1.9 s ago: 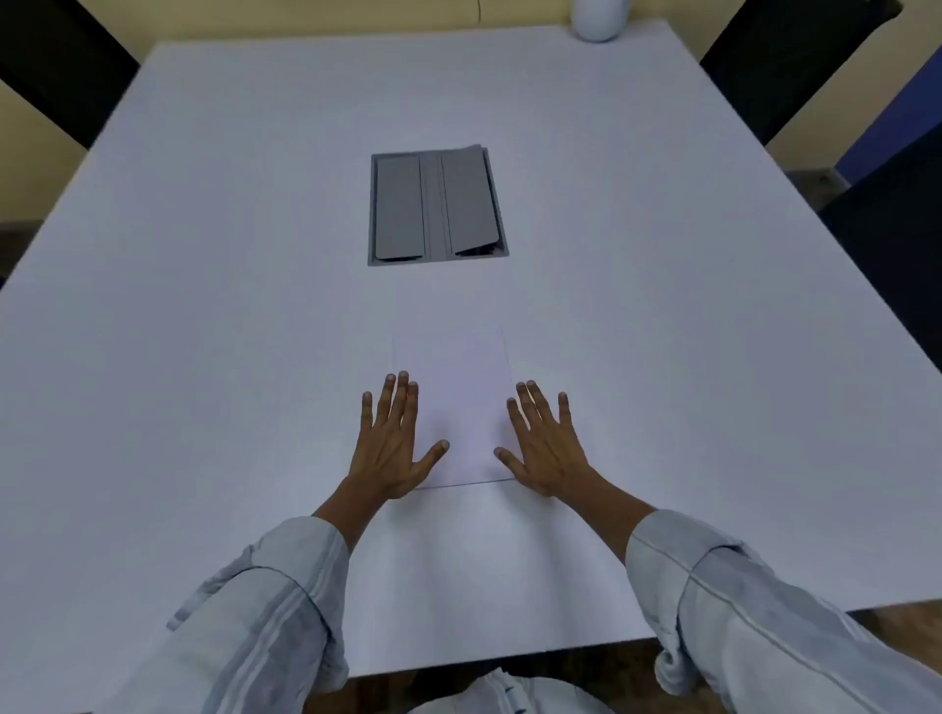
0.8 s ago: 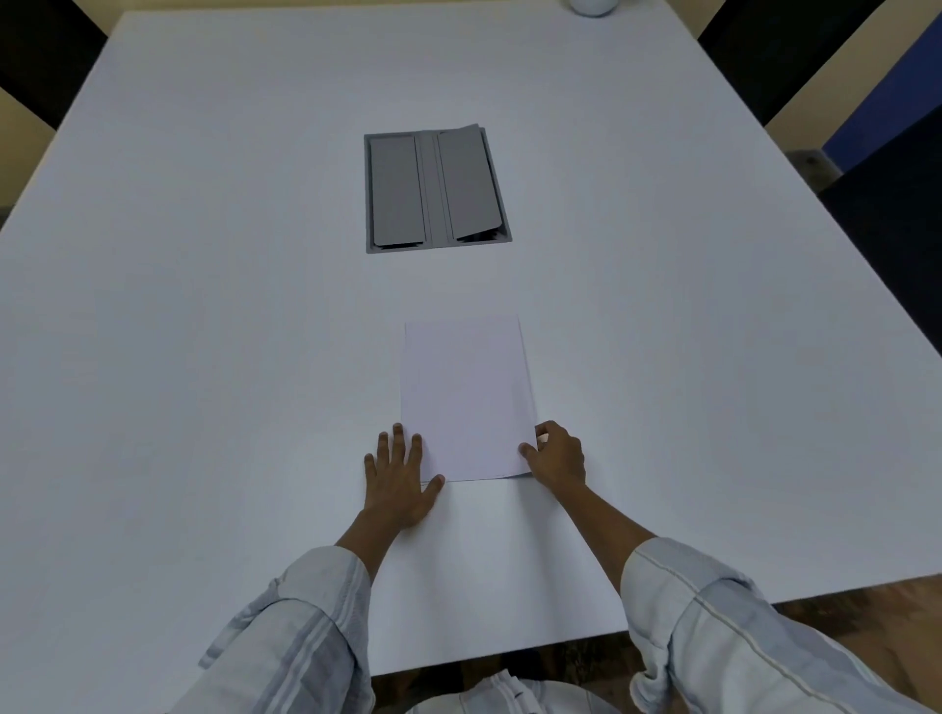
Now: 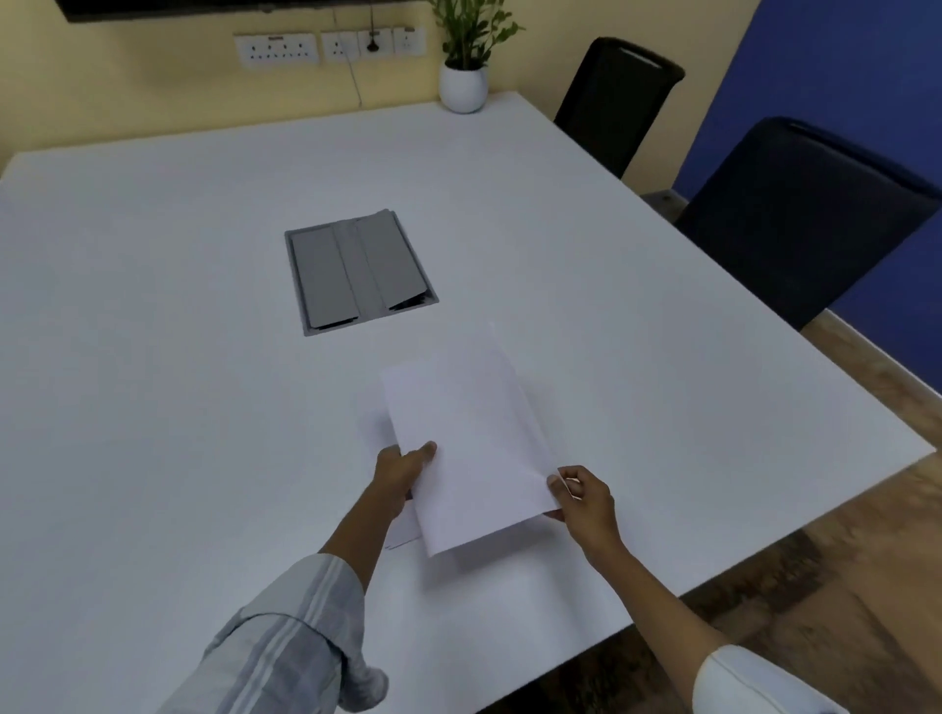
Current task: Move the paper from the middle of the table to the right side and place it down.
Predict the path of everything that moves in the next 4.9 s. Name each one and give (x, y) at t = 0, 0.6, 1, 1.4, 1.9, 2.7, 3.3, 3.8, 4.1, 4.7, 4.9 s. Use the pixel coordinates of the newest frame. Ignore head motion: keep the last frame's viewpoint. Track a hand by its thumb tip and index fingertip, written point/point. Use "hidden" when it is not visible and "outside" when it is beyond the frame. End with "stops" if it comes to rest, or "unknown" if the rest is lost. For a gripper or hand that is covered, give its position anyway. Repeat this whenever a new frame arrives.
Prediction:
white paper sheet: (468, 439) (654, 438) outside outside outside outside outside outside outside (539, 63) (534, 92)
left hand: (433, 444)/(419, 452) (587, 417)/(580, 411) (831, 406)/(818, 401) outside outside outside/(941, 47) outside outside outside (567, 62)/(563, 69) (568, 98)/(566, 100)
right hand: (553, 477)/(552, 478) (725, 511)/(725, 504) outside outside outside outside (838, 11)/(835, 9) outside outside (556, 53)/(557, 52) (548, 82)/(548, 81)

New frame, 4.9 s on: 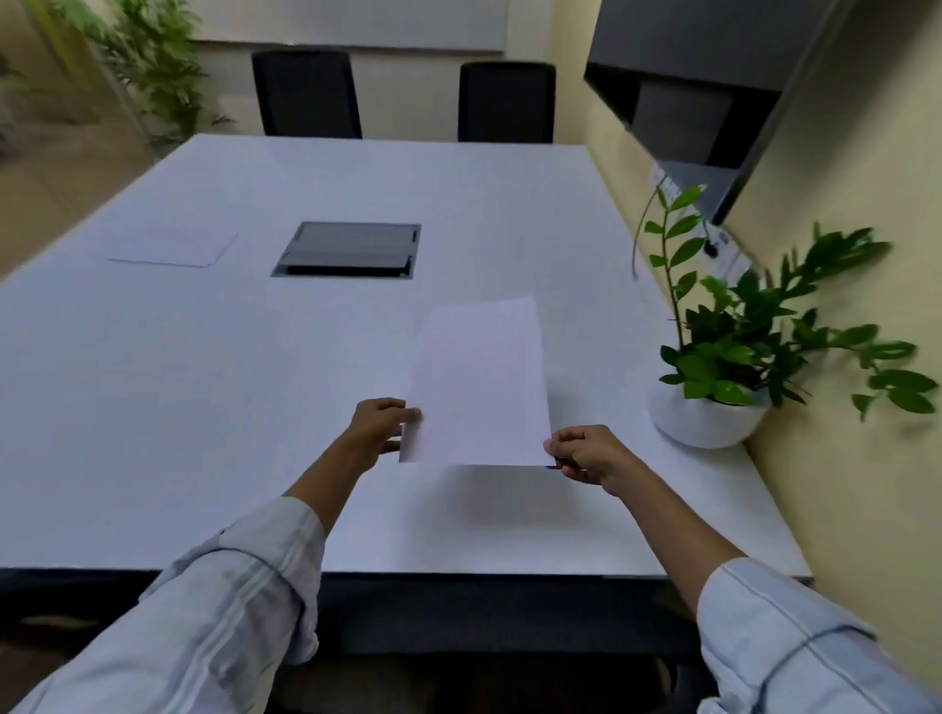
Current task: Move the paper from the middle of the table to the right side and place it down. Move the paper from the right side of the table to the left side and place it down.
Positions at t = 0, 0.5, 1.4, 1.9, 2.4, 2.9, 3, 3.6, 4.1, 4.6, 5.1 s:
white paper sheet: (478, 383) (474, 422) (487, 426) stops
left hand: (420, 420)/(416, 417) (424, 445)/(419, 443) (434, 455)/(419, 467) (335, 425)/(316, 432) outside outside outside outside outside outside (62, 238)/(108, 229)
right hand: (545, 449)/(548, 449) (530, 472)/(532, 477) (544, 477)/(557, 492) (505, 431)/(521, 428) outside/(30, 417) outside outside outside outside outside (52, 258)/(94, 282)

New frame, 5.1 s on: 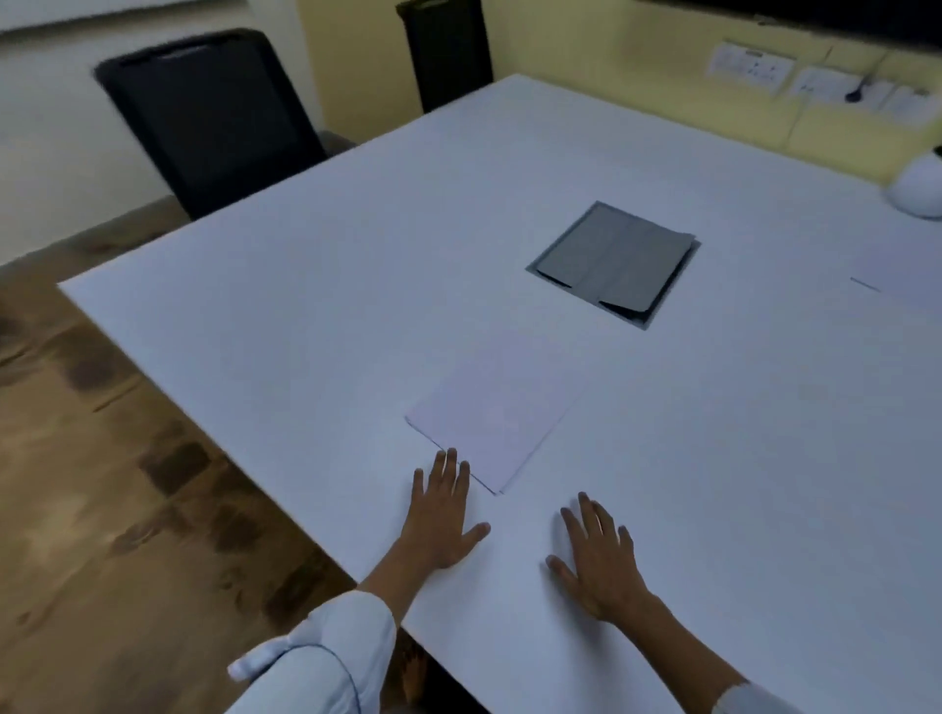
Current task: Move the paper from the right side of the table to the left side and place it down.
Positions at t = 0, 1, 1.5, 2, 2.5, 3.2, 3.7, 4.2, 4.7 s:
white paper sheet: (496, 408) (499, 407) (592, 462) (910, 675) outside outside outside (919, 542) (872, 533)
left hand: (487, 519)/(461, 458) (486, 529)/(464, 474) (556, 469)/(529, 457) (881, 713)/(880, 685) outside outside outside outside outside
right hand: (548, 546)/(567, 521) (524, 474)/(530, 472) (637, 577)/(644, 583) outside outside outside outside outside outside

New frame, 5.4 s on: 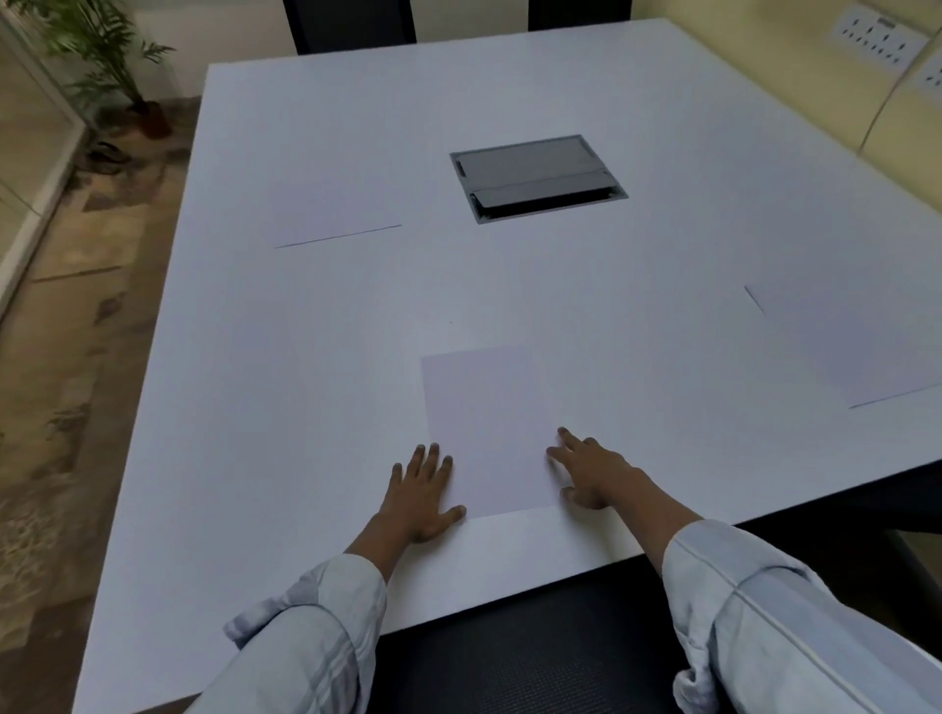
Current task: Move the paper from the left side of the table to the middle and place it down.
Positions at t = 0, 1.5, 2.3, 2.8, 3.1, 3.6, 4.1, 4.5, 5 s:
left hand: (462, 504)/(445, 452) (375, 511)/(348, 443) outside outside outside (87, 177)/(116, 160) (227, 178)/(263, 172) (251, 198)/(286, 192) (247, 195)/(285, 195)
right hand: (567, 488)/(552, 445) (478, 483)/(476, 428) (114, 446)/(140, 393) (110, 361)/(145, 326) (117, 313)/(154, 287) (160, 234)/(199, 227) (262, 213)/(288, 223) (282, 221)/(299, 239) (284, 218)/(288, 240)

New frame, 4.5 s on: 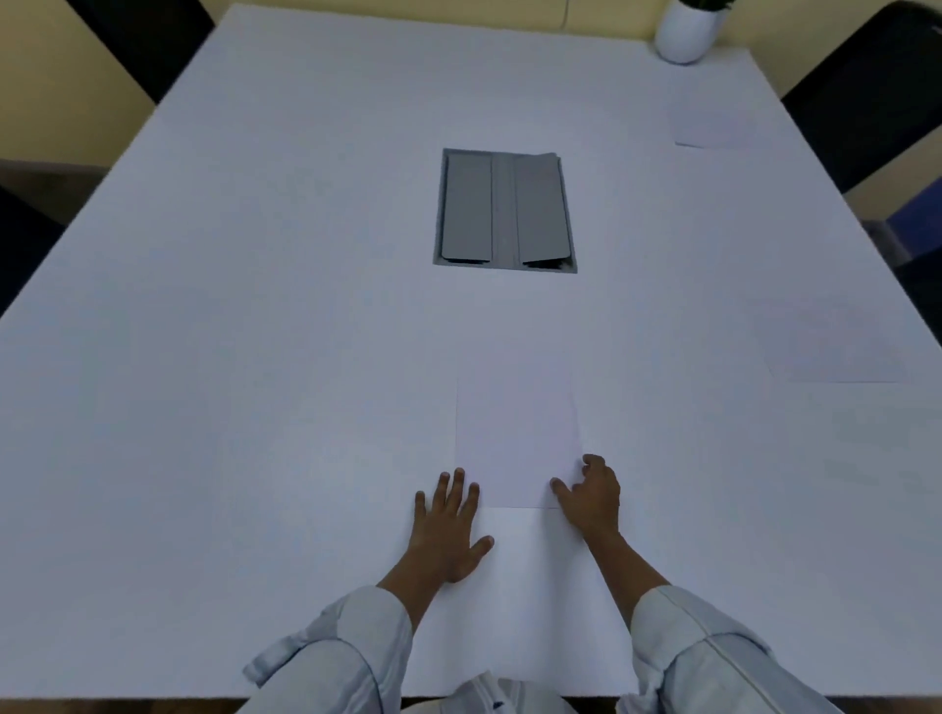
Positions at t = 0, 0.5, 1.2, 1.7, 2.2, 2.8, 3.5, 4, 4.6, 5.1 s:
white paper sheet: (517, 431) (522, 428) (514, 434) (438, 448) (30, 412) outside outside outside outside outside
left hand: (490, 534)/(470, 481) (482, 540)/(470, 485) (472, 540)/(460, 484) (378, 488)/(370, 487) outside outside outside outside outside outside
right hand: (552, 486)/(584, 467) (554, 479)/(587, 482) (584, 476)/(583, 478) (510, 511)/(511, 511) (127, 498)/(146, 481) outside outside outside outside (173, 7)/(169, 5)

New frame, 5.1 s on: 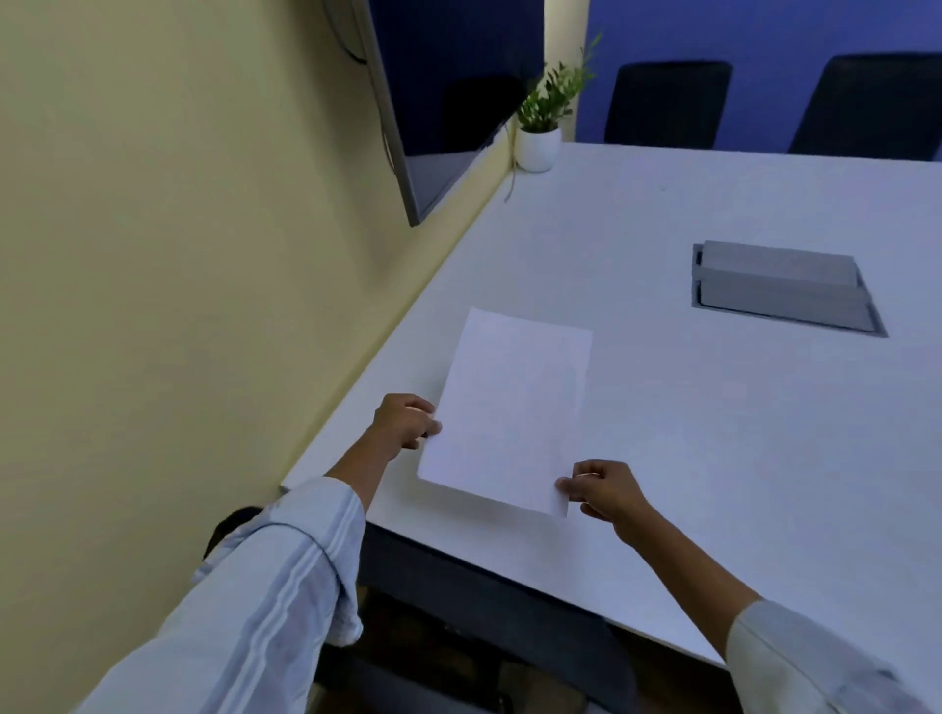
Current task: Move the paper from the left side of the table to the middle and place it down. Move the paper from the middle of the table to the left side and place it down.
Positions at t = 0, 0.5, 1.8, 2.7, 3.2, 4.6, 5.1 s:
white paper sheet: (509, 409) (494, 451) (473, 471) stops
left hand: (440, 432)/(435, 416) (440, 456)/(432, 447) (515, 435)/(484, 428) outside outside outside outside
right hand: (560, 488)/(573, 488) (523, 511)/(535, 509) (677, 514)/(702, 521) unknown

